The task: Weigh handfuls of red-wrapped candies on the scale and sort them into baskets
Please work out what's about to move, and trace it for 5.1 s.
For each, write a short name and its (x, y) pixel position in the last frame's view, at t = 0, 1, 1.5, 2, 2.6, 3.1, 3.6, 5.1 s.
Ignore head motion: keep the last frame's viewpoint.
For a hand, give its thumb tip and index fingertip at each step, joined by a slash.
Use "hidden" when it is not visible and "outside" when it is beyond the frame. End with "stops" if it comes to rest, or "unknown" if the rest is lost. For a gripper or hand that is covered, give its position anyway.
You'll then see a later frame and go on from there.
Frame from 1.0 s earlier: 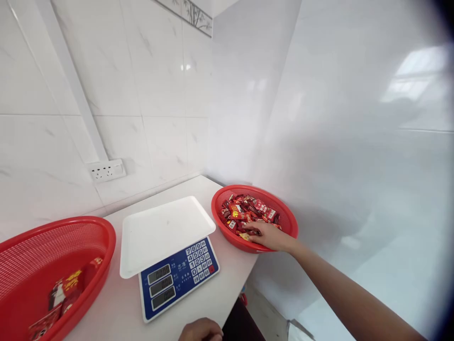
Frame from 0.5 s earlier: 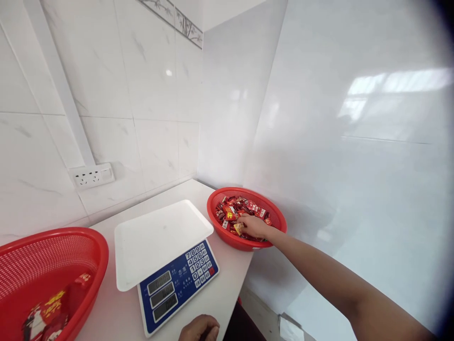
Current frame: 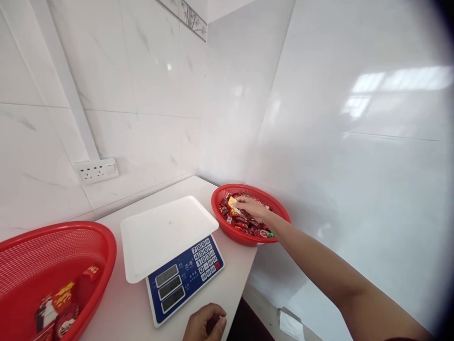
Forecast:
yellow and white candy packet: (227, 226) (167, 235) stops
dark red candy packet with white lettering: hidden (186, 217) (185, 232) stops
red and white patterned candy packet: hidden hidden hidden hidden hidden hidden (211, 210) (202, 220)
small dark red candy packet: hidden hidden hidden hidden hidden hidden (208, 199) (187, 216)

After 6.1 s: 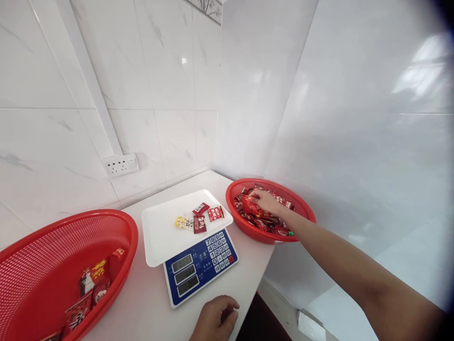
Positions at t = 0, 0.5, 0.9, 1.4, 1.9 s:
large red candy packet: (250, 204) (231, 195) (192, 212) stops
small red and orange candy: hidden hidden (204, 202) (239, 280) (226, 308)
left hand: (235, 312)/(239, 309) (235, 315)/(240, 311) (235, 314)/(240, 310) (239, 314)/(233, 286) (235, 306)/(235, 317)
right hand: (252, 199)/(248, 200) (236, 188)/(236, 189) (205, 202)/(206, 202) (241, 280)/(242, 287) (234, 312)/(241, 326)

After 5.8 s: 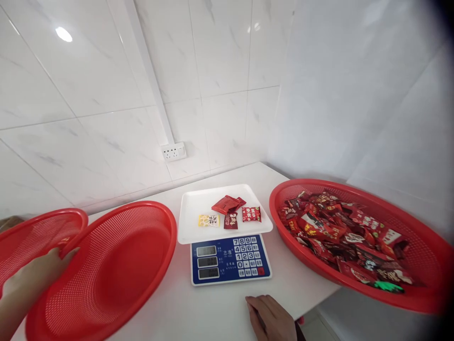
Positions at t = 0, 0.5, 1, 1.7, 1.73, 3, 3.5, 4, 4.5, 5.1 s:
yellow and white candy packet: (208, 221) (208, 221) (212, 221) hidden hidden (154, 232) stops
dark red candy packet with white lettering: (231, 221) (231, 221) (231, 221) (231, 221) (231, 221) (231, 221) (241, 223) (226, 205) (234, 204) hidden
red and white patterned candy packet: (251, 214) (251, 214) (251, 214) (251, 214) (251, 214) (251, 214) (251, 214) (251, 214) (251, 214) (243, 205)
large red candy packet: (225, 205) (225, 205) (225, 205) (229, 199) (227, 198) (147, 224) stops

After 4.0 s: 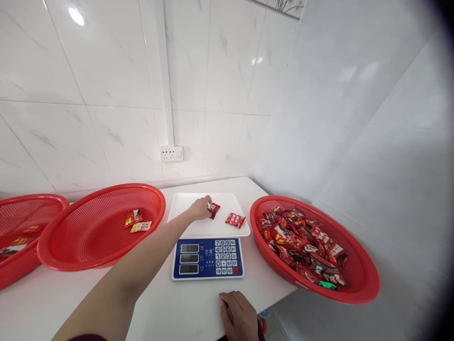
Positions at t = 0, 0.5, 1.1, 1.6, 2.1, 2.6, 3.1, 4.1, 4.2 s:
red and white patterned candy packet: (235, 220) (235, 220) (229, 210) hidden hidden hidden hidden hidden hidden
handful of red-wrapped candies: hidden hidden hidden hidden hidden hidden (280, 232) (280, 211) (270, 206)
left hand: (213, 211)/(212, 205) (223, 213)/(223, 206) (231, 218)/(231, 205) (144, 207)/(133, 189) (213, 318)/(220, 323) (214, 306)/(217, 305) (211, 306)/(216, 308) stops
right hand: (225, 300)/(219, 298) (226, 301)/(219, 299) (227, 302)/(220, 300) (225, 304)/(219, 300) (248, 284)/(241, 278) (279, 253)/(268, 241) (283, 228)/(275, 225) (281, 203)/(280, 199) (270, 199)/(267, 196)

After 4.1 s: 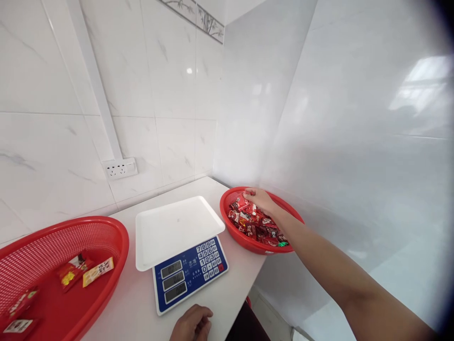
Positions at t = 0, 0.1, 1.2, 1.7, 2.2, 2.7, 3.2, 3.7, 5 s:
handful of red-wrapped candies: (243, 201) (235, 199) (188, 226) stops
handful of red-wrapped candies: hidden hidden hidden hidden hidden hidden hidden (233, 200) (187, 221)
right hand: (243, 194)/(241, 191) (234, 193)/(232, 191) (195, 213)/(193, 207) (226, 209)/(222, 205) (231, 223)/(231, 224) (233, 223)/(230, 215) (229, 220)/(228, 217) (228, 208)/(225, 201) (227, 272)/(225, 267)

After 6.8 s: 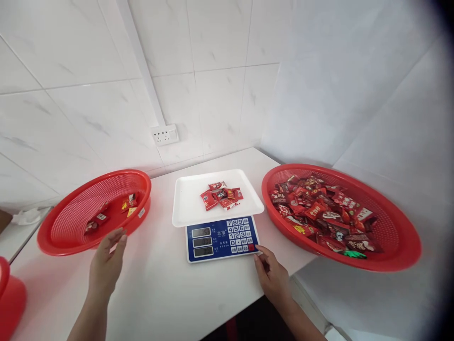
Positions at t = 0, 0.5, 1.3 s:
right hand: (257, 258)/(256, 247) (259, 260)/(256, 250) (263, 274)/(257, 280)

